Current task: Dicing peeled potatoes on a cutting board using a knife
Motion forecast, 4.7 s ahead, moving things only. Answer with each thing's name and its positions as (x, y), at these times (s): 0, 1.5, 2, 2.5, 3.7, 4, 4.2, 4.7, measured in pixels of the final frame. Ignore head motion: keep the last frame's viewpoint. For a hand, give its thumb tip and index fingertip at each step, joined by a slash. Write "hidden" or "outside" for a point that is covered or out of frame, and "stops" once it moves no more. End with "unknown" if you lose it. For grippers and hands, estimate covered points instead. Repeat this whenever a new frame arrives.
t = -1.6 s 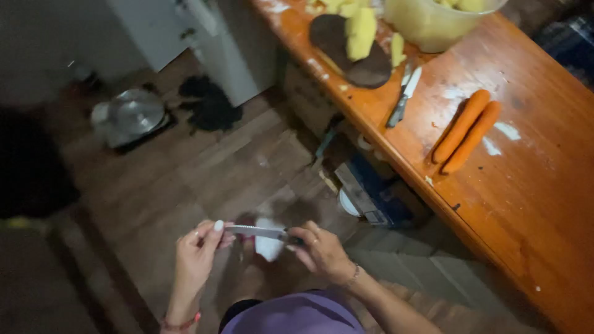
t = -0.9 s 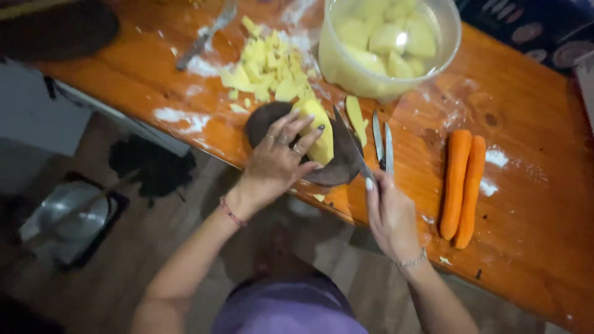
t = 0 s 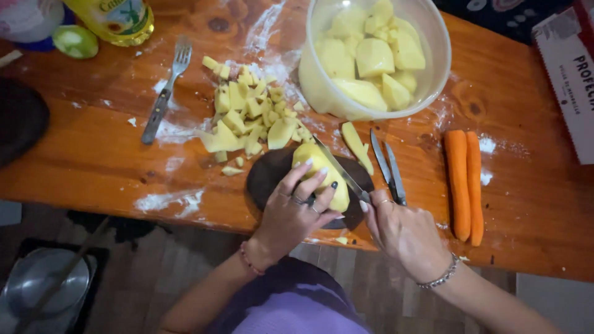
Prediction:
slim knife with dark handle: (345, 174) (343, 122) (340, 122) (337, 121) (355, 143) (356, 138) (356, 137) (418, 158)
peeled potato: (322, 176) (321, 122) (323, 125) (323, 128) (332, 129) (331, 129) (331, 128) (336, 135)
left hand: (345, 212)/(331, 188) (335, 172)/(331, 154) (336, 171)/(329, 154) (337, 175)/(330, 156) (341, 175)/(336, 154) stops
right hand: (364, 209)/(375, 205) (362, 169)/(378, 170) (354, 159)/(365, 166) (348, 169)/(358, 169) (364, 195)/(377, 198) (373, 192)/(380, 192) (377, 193)/(381, 191) (410, 197)/(416, 204)

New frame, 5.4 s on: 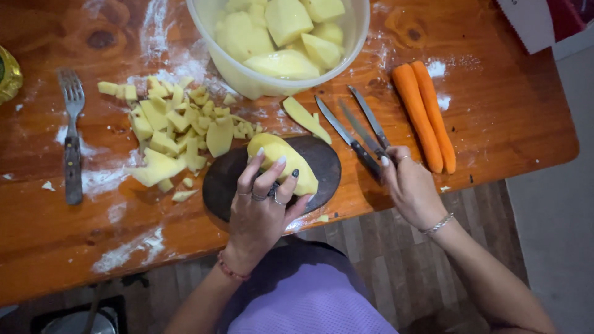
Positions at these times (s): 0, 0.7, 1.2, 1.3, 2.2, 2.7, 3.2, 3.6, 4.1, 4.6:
wide-bladed knife with black handle: (366, 135) (346, 145) (300, 166) (296, 166) (279, 160) (287, 168) (290, 166) (280, 167) (287, 174) (290, 171)
peeled potato: (283, 164) (282, 165) (280, 164) (279, 164) (277, 164) (279, 167) (289, 171) (287, 171) (291, 175) (292, 173)
left hand: (310, 192)/(294, 176) (308, 192)/(294, 176) (308, 191)/(291, 176) (306, 192)/(291, 177) (305, 192)/(290, 177) (318, 199)/(288, 172) (316, 195)/(298, 151) stops
right hand: (383, 162)/(384, 156) (371, 160)/(355, 166) (335, 190)/(340, 184) (333, 190)/(342, 185) (337, 173)/(338, 168) (313, 179)/(326, 171) (317, 177)/(331, 170) (324, 179)/(331, 173) (316, 180)/(324, 171) (327, 193)/(331, 181)

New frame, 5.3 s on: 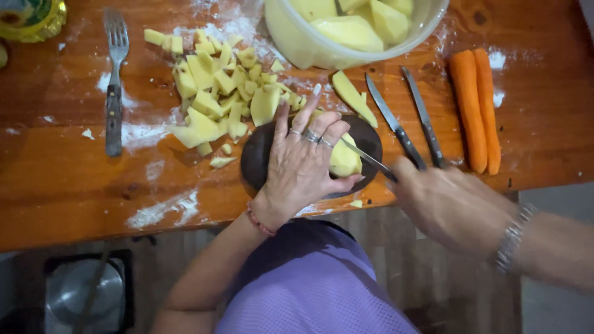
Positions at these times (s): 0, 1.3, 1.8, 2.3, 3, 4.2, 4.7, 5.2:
wide-bladed knife with black handle: (369, 159) (362, 170) (356, 167) (385, 115) (360, 114) (327, 168) (324, 168) (316, 177)
peeled potato: (336, 153) (338, 147) (335, 152) (335, 151) (322, 157) (303, 164) (279, 166) (291, 179)
long oval potato slice: hidden hidden (348, 128) (348, 128) (359, 140) stops
left hand: (358, 176)/(346, 124) (355, 179)/(350, 114) (351, 182)/(340, 133) (344, 183)/(325, 117) (308, 169)/(310, 149) (310, 180)/(279, 168) (291, 182)/(264, 154) (291, 173)/(286, 144)
right hand: (397, 194)/(410, 193) (372, 191)/(369, 177) (385, 198)/(394, 190) (379, 144)/(392, 135) (367, 143)/(385, 138) (351, 199)/(356, 194) (341, 196)/(350, 190) (337, 213)/(342, 206)

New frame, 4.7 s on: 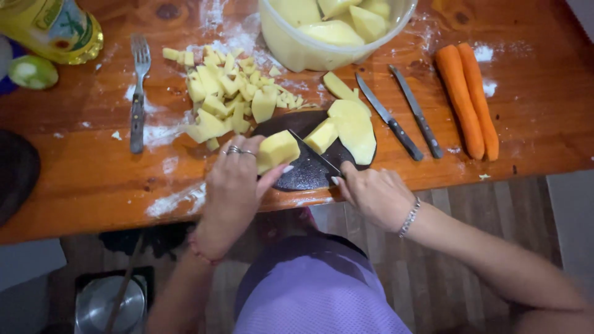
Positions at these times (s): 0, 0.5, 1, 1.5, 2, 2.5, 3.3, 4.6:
wide-bladed knife with black handle: (321, 158) (315, 166) (318, 163) (322, 174) (319, 173) (317, 173) hidden (395, 135)
peeled potato: (277, 151) (286, 160) (295, 159) (291, 158) (288, 157) (288, 157) (300, 155) (289, 157)
squarish potato slice: hidden hidden hidden hidden hidden hidden (314, 140) (329, 139)
left hand: (288, 165)/(262, 141) (285, 154)/(280, 130) (312, 177)/(285, 158) (309, 176)/(291, 171) (308, 176)/(290, 172) (307, 178)/(291, 169) (322, 174)/(309, 163) (308, 168)/(278, 135)
right hand: (339, 181)/(348, 178) (335, 197)/(341, 193) (340, 203)/(344, 192) (344, 202)/(359, 201) (350, 201)/(354, 194) (344, 201)/(346, 196) (322, 190)/(340, 198) (411, 135)/(413, 122)

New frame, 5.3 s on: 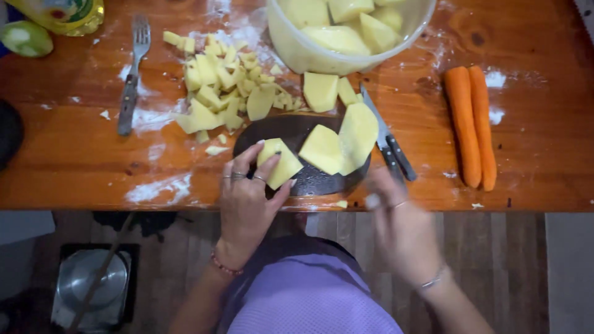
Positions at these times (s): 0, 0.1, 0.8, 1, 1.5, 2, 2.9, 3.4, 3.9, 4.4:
slim knife with dark handle: (323, 159) (304, 165) (285, 156) (287, 158) (286, 169) (281, 171) (326, 161) (299, 168) (290, 169) (284, 168)
peeled potato: (279, 163) (280, 162) (275, 160) (278, 160) (277, 160) (276, 159) (280, 166) (268, 164) stops
left hand: (289, 181)/(277, 158) (282, 183)/(274, 166) (279, 185)/(273, 171) (281, 188)/(277, 174) (279, 191)/(272, 178) (274, 191)/(267, 181) (271, 190)/(288, 145) (287, 195)/(259, 142) (279, 188)/(257, 148) (281, 184)/(260, 153)
right hand: (378, 204)/(379, 174) (336, 211)/(325, 185) (320, 194)/(299, 174) (318, 196)/(305, 171) (318, 211)/(301, 185) (317, 216)/(304, 194) (344, 205)/(344, 178) (323, 212)/(318, 186) (318, 214)/(306, 189) (315, 213)/(304, 190)

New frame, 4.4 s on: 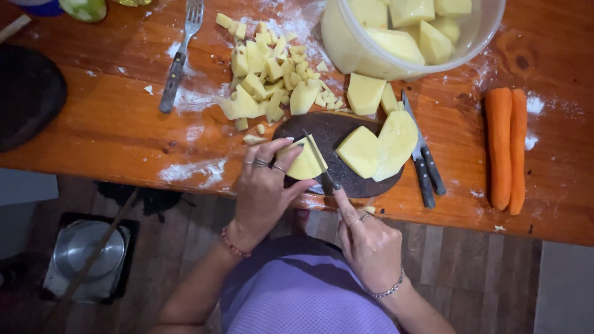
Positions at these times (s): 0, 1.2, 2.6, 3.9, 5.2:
slim knife with dark handle: (322, 165) (311, 161) (299, 165) (373, 170) (389, 170)
peeled potato: (305, 159) (306, 155) (308, 152) (324, 157) (330, 158)
left hand: (316, 181)/(300, 147) (300, 176)/(292, 161) (285, 172)/(287, 169) (328, 170)/(324, 139) (336, 153)/(328, 154)
right hand: (345, 215)/(339, 190) (337, 211)/(326, 185) (325, 214)/(315, 189) (387, 216)/(385, 189) (396, 215)/(402, 188)

